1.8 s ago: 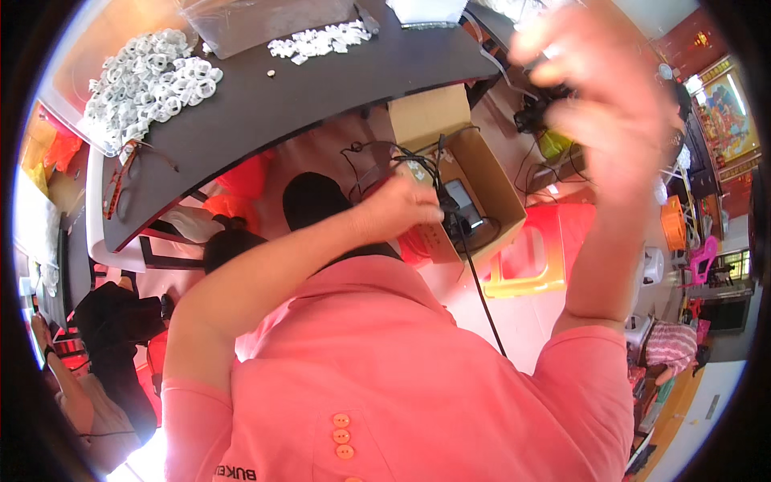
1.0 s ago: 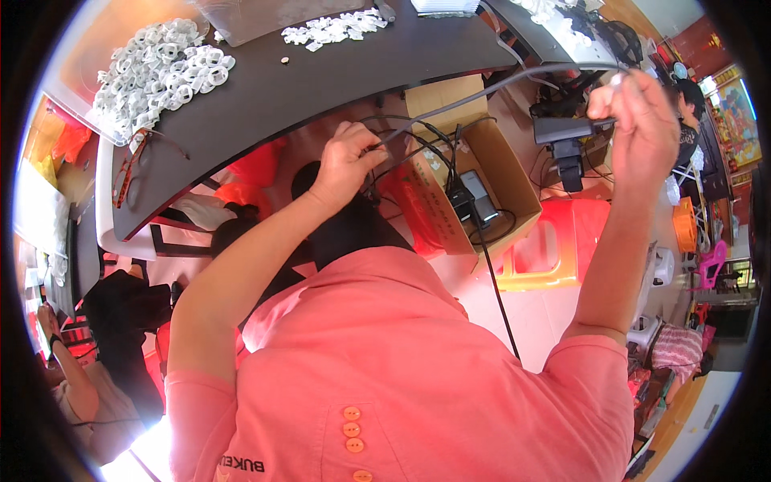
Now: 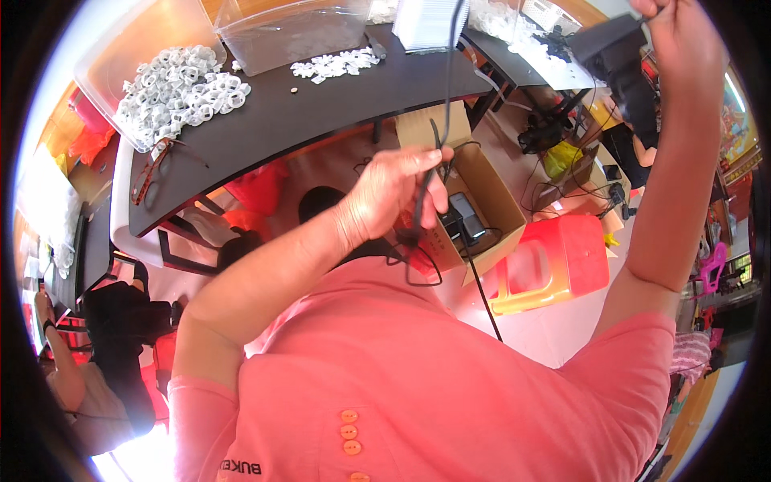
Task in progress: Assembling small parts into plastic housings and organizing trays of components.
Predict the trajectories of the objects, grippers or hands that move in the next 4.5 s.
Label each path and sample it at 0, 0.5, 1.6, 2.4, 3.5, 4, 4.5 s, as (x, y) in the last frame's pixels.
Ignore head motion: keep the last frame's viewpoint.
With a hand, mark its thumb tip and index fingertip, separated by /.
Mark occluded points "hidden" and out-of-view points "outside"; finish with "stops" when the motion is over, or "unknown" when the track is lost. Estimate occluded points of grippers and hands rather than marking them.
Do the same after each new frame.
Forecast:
black wrist camera with strap and cord: (608, 48) (605, 108) (311, 180) (228, 141) hidden hidden hidden
left hand: (433, 154)/(448, 164) (351, 124)/(351, 118) (334, 179)/(342, 212) (247, 177)/(277, 193) unknown

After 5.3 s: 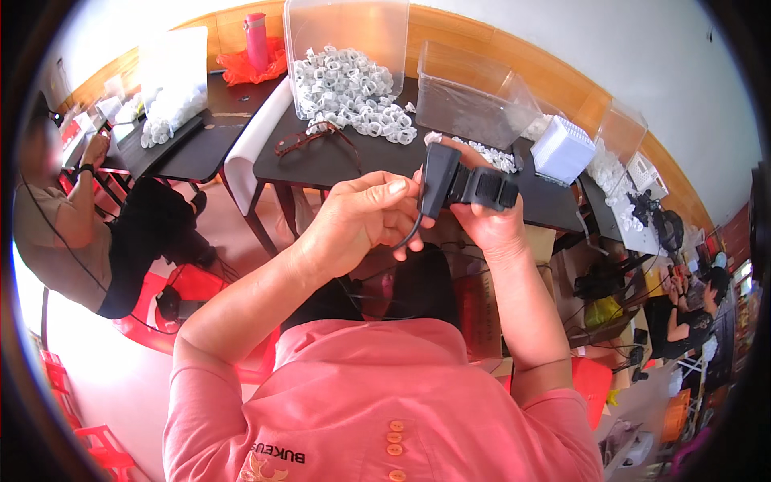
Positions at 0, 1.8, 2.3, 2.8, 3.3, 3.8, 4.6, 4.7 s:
black wrist camera with strap and cord: (441, 178) (433, 181) (485, 176) (505, 179) (477, 205) (432, 223) (432, 210) (439, 206)
left hand: (397, 177)/(416, 191) (422, 217)/(410, 155) (437, 258)/(447, 230) (407, 294)/(414, 281) (425, 274)/(440, 216) (419, 268)/(428, 213) (422, 245)/(413, 204) (425, 246)/(415, 209)
right hand: (478, 198)/(436, 141) (420, 202)/(446, 163) (490, 177)/(497, 149) (509, 179)/(520, 152) (477, 206)/(494, 164) (436, 233)/(447, 187) (446, 240)/(450, 193) (451, 233)/(458, 190)

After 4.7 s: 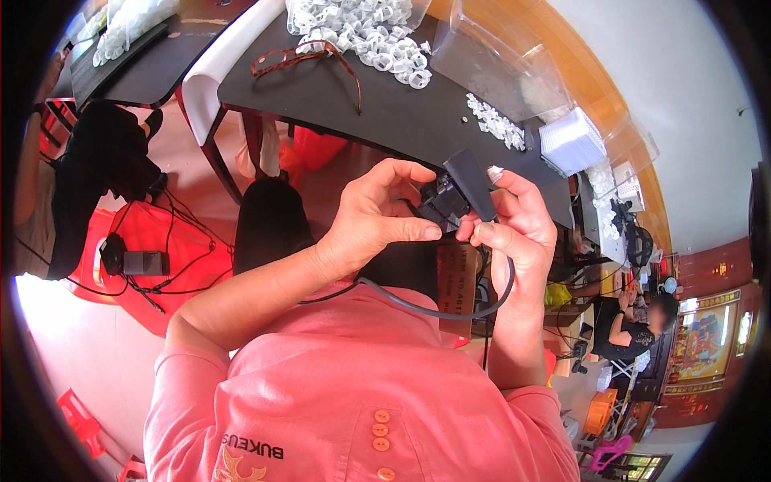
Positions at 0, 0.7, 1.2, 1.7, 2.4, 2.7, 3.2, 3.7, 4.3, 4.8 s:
black wrist camera with strap and cord: (466, 188) (482, 184) (484, 186) (461, 173) (462, 197) (460, 179) (449, 146) (458, 172) (406, 152) (413, 141)
left hand: (438, 232)/(430, 180) (452, 220)/(444, 161) (451, 215)/(464, 159) (455, 205)/(458, 152) (430, 190)/(455, 157) (458, 222)/(461, 153) (439, 195)/(433, 109) (417, 199)/(429, 161) (395, 216)/(443, 179) (383, 201)/(443, 165)
right hand: (478, 228)/(492, 174) (479, 226)/(512, 182) (472, 230)/(518, 189) (441, 228)/(490, 193) (488, 200)/(507, 170) (493, 195)/(513, 167) (504, 199)/(523, 169) (492, 192)/(507, 175) (455, 229)/(470, 191) (444, 227)/(462, 193)

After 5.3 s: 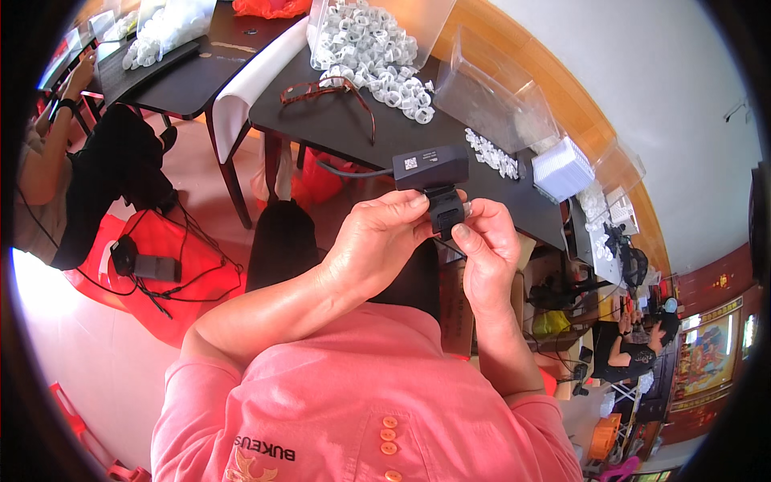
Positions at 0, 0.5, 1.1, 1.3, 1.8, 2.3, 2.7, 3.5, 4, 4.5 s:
black wrist camera with strap and cord: (431, 170) (454, 180) (436, 237) (435, 239) (430, 229) (488, 234) (451, 198) (499, 289) (433, 277) (475, 312)
left hand: (419, 196)/(449, 192) (438, 293)/(449, 279) (439, 243)/(451, 212) (434, 247)/(444, 212) (432, 234)/(434, 199) (496, 241)/(486, 193) (448, 221)/(444, 195) (505, 304)/(511, 271) (452, 253)/(462, 237) (435, 255)/(436, 254)
right hand: (455, 227)/(465, 212) (484, 207)/(480, 208) (487, 216)/(471, 223) (484, 207)/(468, 219) (487, 223)/(488, 217) (491, 188)/(470, 196) (472, 182)/(468, 176) (482, 128)/(506, 126) (500, 124)/(490, 125) (456, 186)/(448, 185)

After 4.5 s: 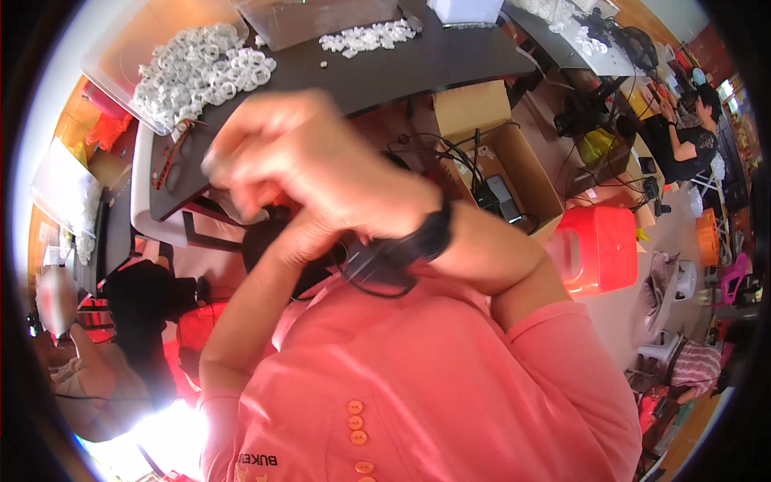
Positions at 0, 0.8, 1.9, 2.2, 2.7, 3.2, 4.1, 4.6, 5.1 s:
black wrist camera with strap and cord: (383, 263) (546, 229) (479, 198) (469, 188) (489, 181) (484, 198) (548, 234) (549, 246) (557, 258)
left hand: (354, 194)/(366, 187) (393, 156)/(397, 150) (368, 206)/(364, 215) (378, 136)/(396, 147) (284, 156)/(298, 153) (405, 174)/(418, 176) (341, 145)/(349, 116) (364, 172)/(378, 147) (350, 154)/(355, 127)
right hand: (224, 166)/(221, 171) (509, 162)/(508, 167) (421, 143)/(416, 132) (402, 144)/(398, 138) (433, 162)/(426, 165) (404, 144)/(397, 142) (517, 175)/(518, 179) (510, 214)/(507, 211) (526, 247)/(513, 237)

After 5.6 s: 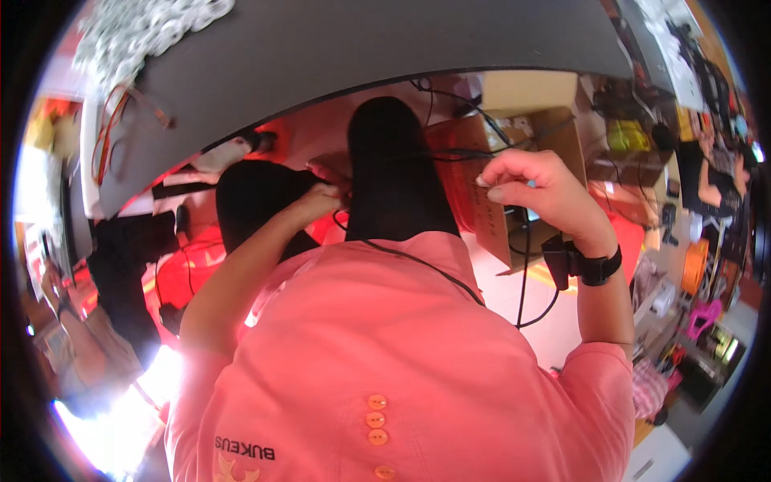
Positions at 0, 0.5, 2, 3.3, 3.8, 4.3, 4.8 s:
black wrist camera with strap and cord: (559, 261) (462, 228) (591, 272) (572, 246) (611, 315) (515, 367) (480, 360)
black cable with plug: (541, 127) (541, 127) (541, 127) (588, 138) (663, 200) (382, 254) (348, 279)
left hand: (337, 213)/(339, 206) (316, 170)/(310, 174) (222, 287)/(215, 272) (439, 145)/(458, 126) (476, 179)/(486, 155) (346, 151)/(358, 133) (392, 165)/(408, 175)
right hand: (496, 191)/(491, 184) (339, 174)/(338, 158) (580, 172)/(574, 151) (604, 129)/(592, 128) (632, 219)/(634, 211) (399, 333)/(412, 318) (373, 345)/(373, 331)

